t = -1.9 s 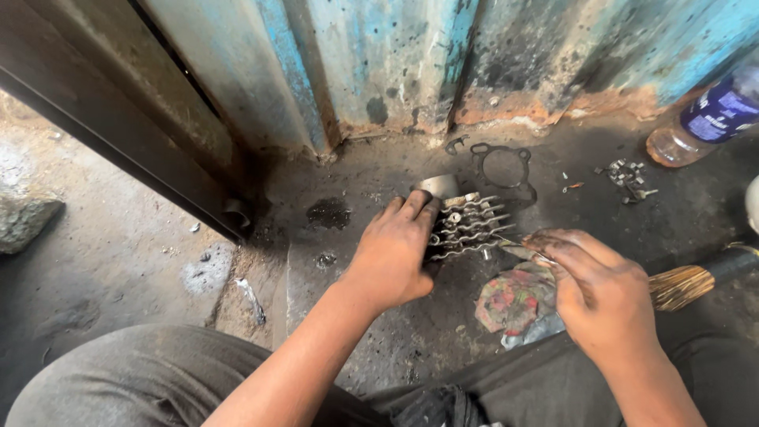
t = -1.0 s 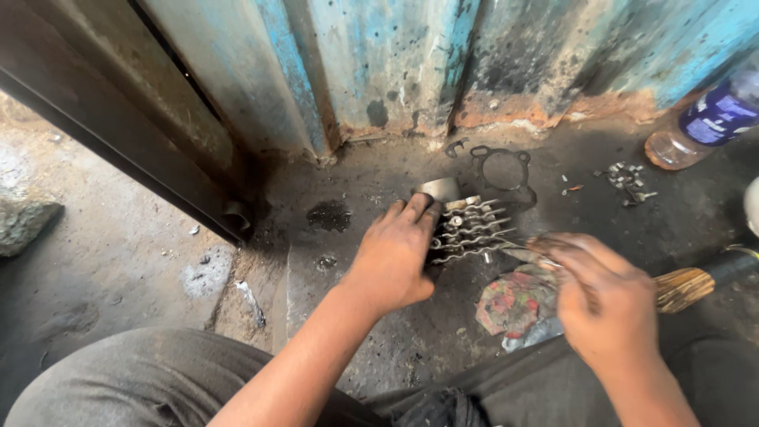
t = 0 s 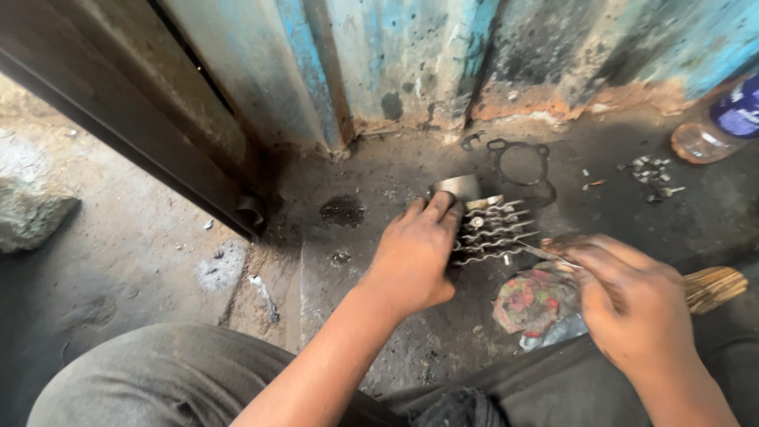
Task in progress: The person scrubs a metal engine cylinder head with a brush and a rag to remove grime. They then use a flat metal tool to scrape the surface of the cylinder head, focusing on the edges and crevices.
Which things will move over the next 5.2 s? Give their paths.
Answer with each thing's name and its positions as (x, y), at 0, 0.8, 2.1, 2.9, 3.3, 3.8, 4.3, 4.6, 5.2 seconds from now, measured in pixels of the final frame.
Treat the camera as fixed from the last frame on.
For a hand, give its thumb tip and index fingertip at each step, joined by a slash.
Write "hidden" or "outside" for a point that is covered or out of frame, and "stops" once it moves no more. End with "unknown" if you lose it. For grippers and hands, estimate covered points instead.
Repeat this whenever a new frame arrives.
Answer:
flat metal scraper blade: (548, 255) (595, 235) (542, 264) (522, 270) (574, 237) (524, 266) (589, 227) (620, 223) (579, 232)
left hand: (441, 280)/(452, 205) (429, 287)/(458, 217) (432, 268)/(458, 198) stops
right hand: (582, 270)/(560, 246) (627, 218)/(611, 222) (550, 267)/(540, 253) (526, 271)/(524, 262) (605, 223)/(598, 225) (525, 262)/(515, 256) (617, 217)/(613, 215) (660, 209)/(653, 210) (599, 219)/(596, 214)

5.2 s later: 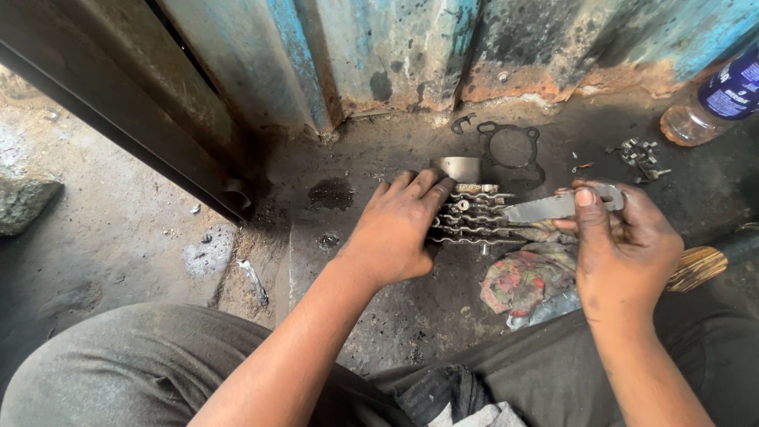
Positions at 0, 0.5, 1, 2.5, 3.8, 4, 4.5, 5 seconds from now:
finned metal engine cylinder head: (466, 212) (465, 210) (470, 210) (466, 212) (457, 198) (433, 208) (409, 234) (407, 213)
flat metal scraper blade: (563, 205) (543, 196) (602, 194) (606, 183) (589, 201) (593, 199) (562, 202) (505, 217)
left hand: (419, 249)/(444, 181) (422, 251)/(442, 183) (424, 250)/(446, 179) (419, 256)/(441, 180) (417, 238)/(423, 180) (410, 218)/(388, 211) (397, 214)/(370, 191) (416, 166)/(374, 155)
right hand: (582, 191)/(579, 186) (549, 193)/(548, 194) (642, 172)/(636, 173) (650, 172)/(641, 176) (627, 187)/(613, 191) (632, 187)/(622, 191) (599, 188)/(587, 188) (528, 223)/(538, 214)

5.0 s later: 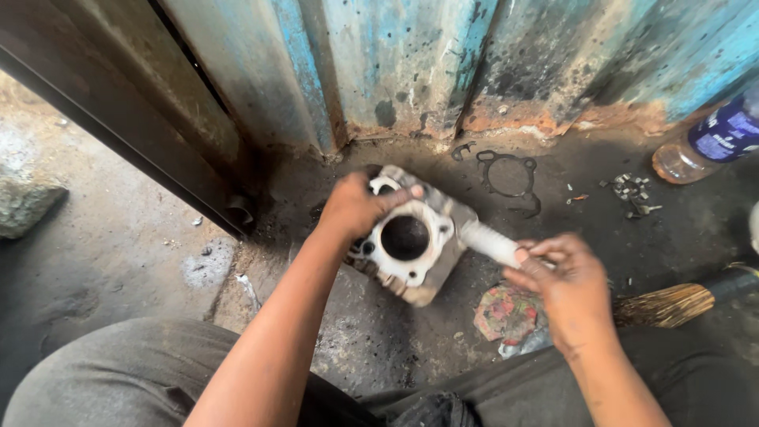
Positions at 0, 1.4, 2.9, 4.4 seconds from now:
finned metal engine cylinder head: (407, 237) (419, 241) stops
flat metal scraper blade: (500, 248) (538, 229) (526, 234) (492, 254)
left hand: (418, 194)/(377, 178) (445, 212)/(405, 179) (444, 203)/(410, 173) (439, 198)/(412, 170)
right hand: (522, 255)/(533, 247) (530, 241)/(526, 245) (508, 250)/(521, 251) (494, 251)/(507, 258)

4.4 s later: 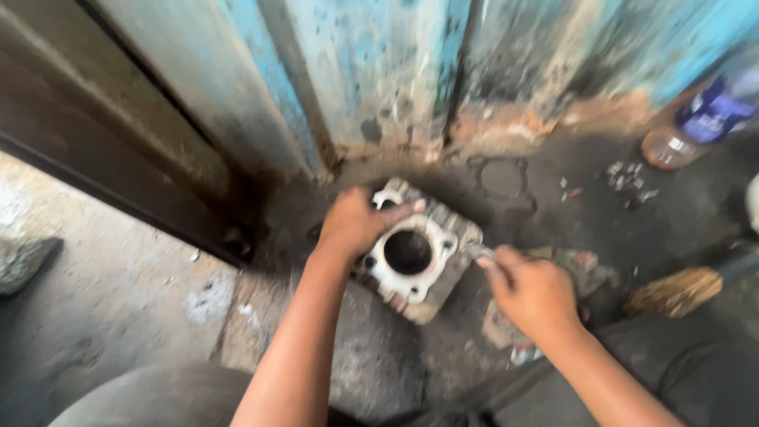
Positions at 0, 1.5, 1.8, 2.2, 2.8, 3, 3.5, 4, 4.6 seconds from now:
flat metal scraper blade: (484, 255) (469, 252) (482, 238) (468, 242) (489, 232) (491, 238) (480, 252) (474, 246) (474, 245)
left hand: (423, 207)/(394, 181) (415, 212)/(371, 206) (415, 211)/(387, 188) (418, 207)/(383, 198) (425, 213)/(378, 208) (423, 217)/(387, 187) (421, 213)/(377, 210) (424, 209)/(384, 193) (425, 207)/(380, 192)
right hand: (486, 252)/(499, 257) (478, 256)/(486, 258) (487, 244)/(497, 248) (481, 243)/(489, 247) (483, 246)/(488, 256) (482, 249)/(482, 251) (477, 246)/(486, 251) (487, 250)/(488, 250) (489, 244)/(492, 255)

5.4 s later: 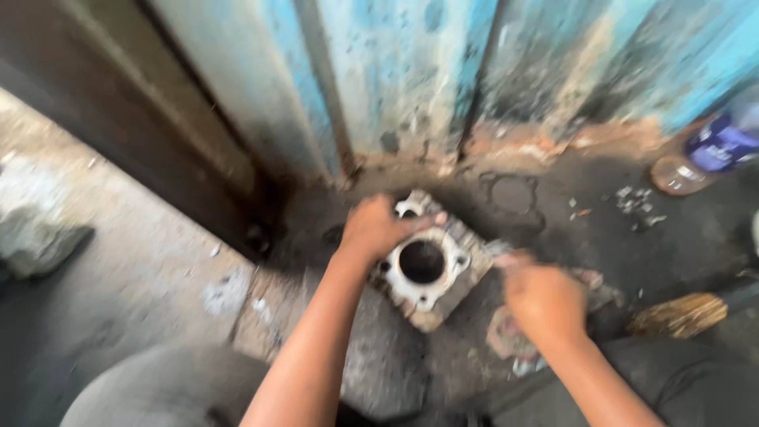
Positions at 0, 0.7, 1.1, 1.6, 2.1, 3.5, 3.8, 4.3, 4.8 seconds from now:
finned metal engine cylinder head: (423, 260) (424, 251) (428, 249) (428, 249) (428, 252) (425, 247) (434, 242) stops
flat metal scraper blade: (500, 253) (480, 266) (484, 262) (505, 230) (483, 262) (483, 262) (483, 253) (489, 256) (476, 267)
left hand: (440, 222)/(391, 214) (437, 213)/(401, 194) (440, 208)/(392, 210) (439, 209)/(387, 212) (438, 209)/(388, 208) (428, 219)/(353, 170) (437, 209)/(350, 173) (417, 205)/(344, 181) (431, 208)/(380, 184)
right hand: (498, 264)/(498, 262) (481, 257)/(492, 267) (483, 263)/(495, 262) (505, 249)/(489, 267) (485, 268)/(497, 270) (485, 270)/(492, 262) (480, 255)/(488, 277) (503, 265)/(500, 262) (491, 276)/(486, 268)

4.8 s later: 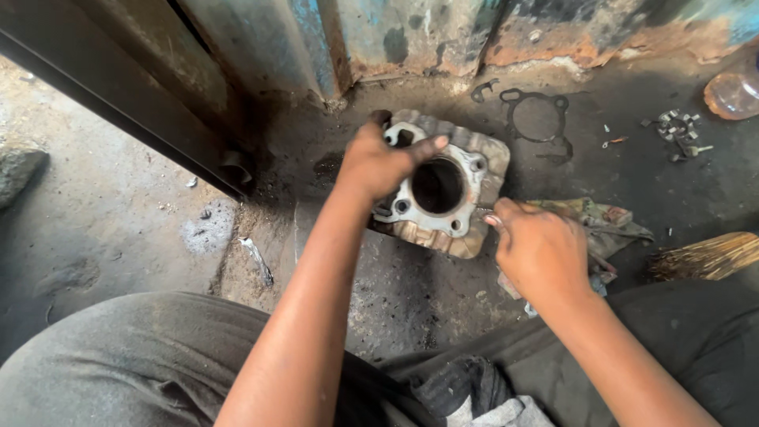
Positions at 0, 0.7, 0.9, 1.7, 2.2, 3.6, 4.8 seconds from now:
finned metal engine cylinder head: (436, 185) (443, 184) (444, 186) (453, 188) (452, 184) (449, 178) (452, 186)
flat metal scraper blade: (491, 217) (526, 200) (506, 206) (560, 193) (530, 194) hidden (539, 182)
left hand: (444, 144)/(382, 115) (447, 143)/(384, 127) (448, 145)/(383, 123) (464, 146)/(382, 127) (448, 141)/(372, 117) (426, 127)/(363, 122) (439, 138)/(372, 122)
right hand: (508, 227)/(502, 218) (544, 207)/(542, 205) (524, 216)/(519, 212) (560, 207)/(550, 214) (528, 204)/(528, 206) (523, 219)/(525, 208) (527, 217)/(536, 191)

